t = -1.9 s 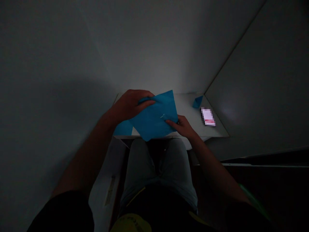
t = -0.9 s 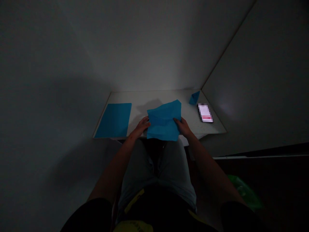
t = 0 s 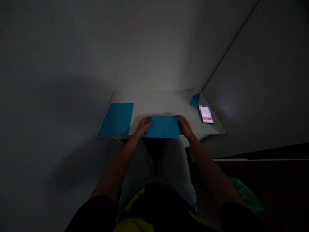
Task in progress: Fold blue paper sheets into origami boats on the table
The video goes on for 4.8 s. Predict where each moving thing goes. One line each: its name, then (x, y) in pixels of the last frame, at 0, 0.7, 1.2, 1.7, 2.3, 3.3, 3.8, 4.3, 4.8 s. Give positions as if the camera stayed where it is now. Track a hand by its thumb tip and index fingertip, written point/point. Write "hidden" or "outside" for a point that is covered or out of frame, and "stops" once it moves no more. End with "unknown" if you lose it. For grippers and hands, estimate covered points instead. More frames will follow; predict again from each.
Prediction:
blue origami paper: (162, 127) (157, 125) (158, 126) (159, 127) (158, 128) (160, 126) (160, 131) stops
left hand: (153, 121)/(151, 118) (152, 123)/(154, 120) (155, 135)/(155, 129) (154, 130)/(155, 124) (152, 136)/(154, 128) (149, 124)/(147, 117) (149, 136)/(152, 130) (149, 133)/(151, 130) (149, 133)/(147, 126)
right hand: (177, 119)/(174, 116) (163, 127)/(163, 121) (164, 135)/(162, 128) (166, 126)/(164, 124) (166, 135)/(162, 128) (167, 123)/(168, 115) (170, 136)/(166, 129) (169, 131)/(167, 129) (169, 131)/(168, 125)

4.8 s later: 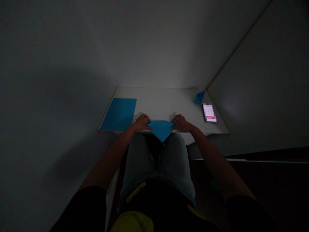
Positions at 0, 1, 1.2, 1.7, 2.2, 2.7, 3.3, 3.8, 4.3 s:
blue origami paper: (162, 129) (163, 134) (164, 119) (162, 116) (163, 116) (163, 116) (158, 119) (161, 122) (160, 123)
left hand: (151, 130)/(150, 123) (151, 132)/(152, 130) (152, 123)/(152, 122) (155, 121)/(153, 119) (154, 119)/(152, 120) (154, 119)/(152, 120) (156, 122)/(151, 123) (156, 121)/(155, 121) (156, 124)/(159, 120)
right hand: (171, 129)/(170, 122) (172, 133)/(172, 130) (174, 123)/(174, 122) (172, 119)/(173, 116) (172, 119)/(173, 115) (172, 117)/(173, 117) (163, 121)/(160, 119) (166, 120)/(165, 120) (164, 123)/(162, 120)

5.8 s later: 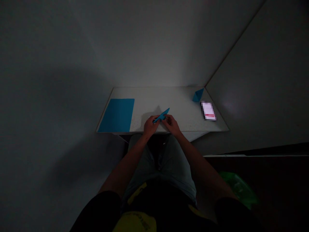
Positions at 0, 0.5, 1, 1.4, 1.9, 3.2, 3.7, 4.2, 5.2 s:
left hand: (159, 120)/(160, 116) (163, 124)/(162, 119) (161, 123)/(162, 120) (161, 122)/(162, 119) (160, 121)/(159, 117) (158, 121)/(156, 118) (156, 117)/(156, 119) (154, 115)/(151, 117) (147, 113)/(148, 118)
right hand: (163, 120)/(164, 116) (161, 121)/(162, 115) (161, 121)/(162, 115) (161, 121)/(162, 115) (162, 122)/(162, 116) (163, 121)/(164, 116) (166, 117)/(166, 119) (171, 115)/(172, 115) (168, 117)/(169, 114)

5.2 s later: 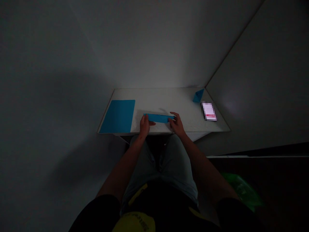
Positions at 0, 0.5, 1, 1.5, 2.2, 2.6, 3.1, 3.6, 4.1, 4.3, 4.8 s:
blue origami paper: (159, 119) (171, 112) (180, 104) (188, 97) stops
blue origami paper: (118, 116) (118, 116) (118, 116) (118, 116) (133, 119) (159, 120) (164, 107) (161, 114) (161, 124) stops
left hand: (147, 114)/(149, 118) (147, 114)/(150, 115) (151, 115)/(153, 119) (153, 116)/(152, 118) (132, 136)/(137, 131) (157, 128)/(159, 127) (149, 110)/(147, 107) (148, 115)/(148, 115) (149, 116)/(148, 115) (151, 118)/(147, 114) (150, 118)/(150, 116)
right hand: (169, 118)/(169, 115) (178, 123)/(176, 123) unknown

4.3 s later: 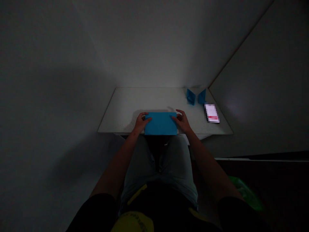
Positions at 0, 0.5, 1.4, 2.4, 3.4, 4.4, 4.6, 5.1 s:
blue origami paper: (161, 123) (161, 124) (161, 124) (161, 121) (161, 124) (162, 124) (161, 128) (162, 130)
left hand: (152, 118)/(148, 114) (151, 118)/(151, 115) (160, 133)/(159, 123) (153, 125)/(155, 119) (153, 133)/(155, 127) (150, 123)/(148, 116) (152, 126)/(153, 123) (151, 130)/(153, 129)
right hand: (173, 117)/(175, 111) (168, 120)/(169, 115) (166, 131)/(163, 123) (167, 126)/(165, 119) (168, 132)/(167, 124) (172, 122)/(172, 116) (171, 128)/(168, 125) (174, 130)/(171, 129)

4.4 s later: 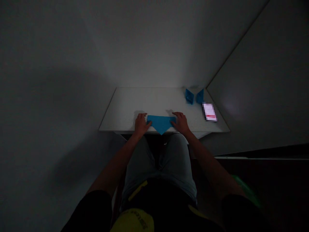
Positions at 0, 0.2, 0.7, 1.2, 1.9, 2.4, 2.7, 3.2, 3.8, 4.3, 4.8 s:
blue origami paper: (161, 123) (161, 126) (162, 128) (162, 128) (162, 130) (161, 134) (162, 116) stops
left hand: (150, 121)/(148, 115) (151, 125)/(153, 122) (150, 129)/(153, 128) (151, 128)/(150, 121) (152, 128)/(153, 125) (151, 132)/(152, 129) (152, 120)/(151, 119) (155, 123)/(152, 120) (153, 119)/(152, 119) (153, 122)/(152, 118) (152, 120)/(151, 117)
right hand: (171, 121)/(171, 115) (170, 127)/(167, 123) (173, 128)/(170, 127) (171, 127)/(171, 120) (171, 126)/(172, 123) (173, 132)/(172, 130) (173, 119)/(174, 118) (171, 120)/(171, 117) (170, 120)/(171, 118) (171, 119)/(171, 118) (169, 121)/(170, 118)

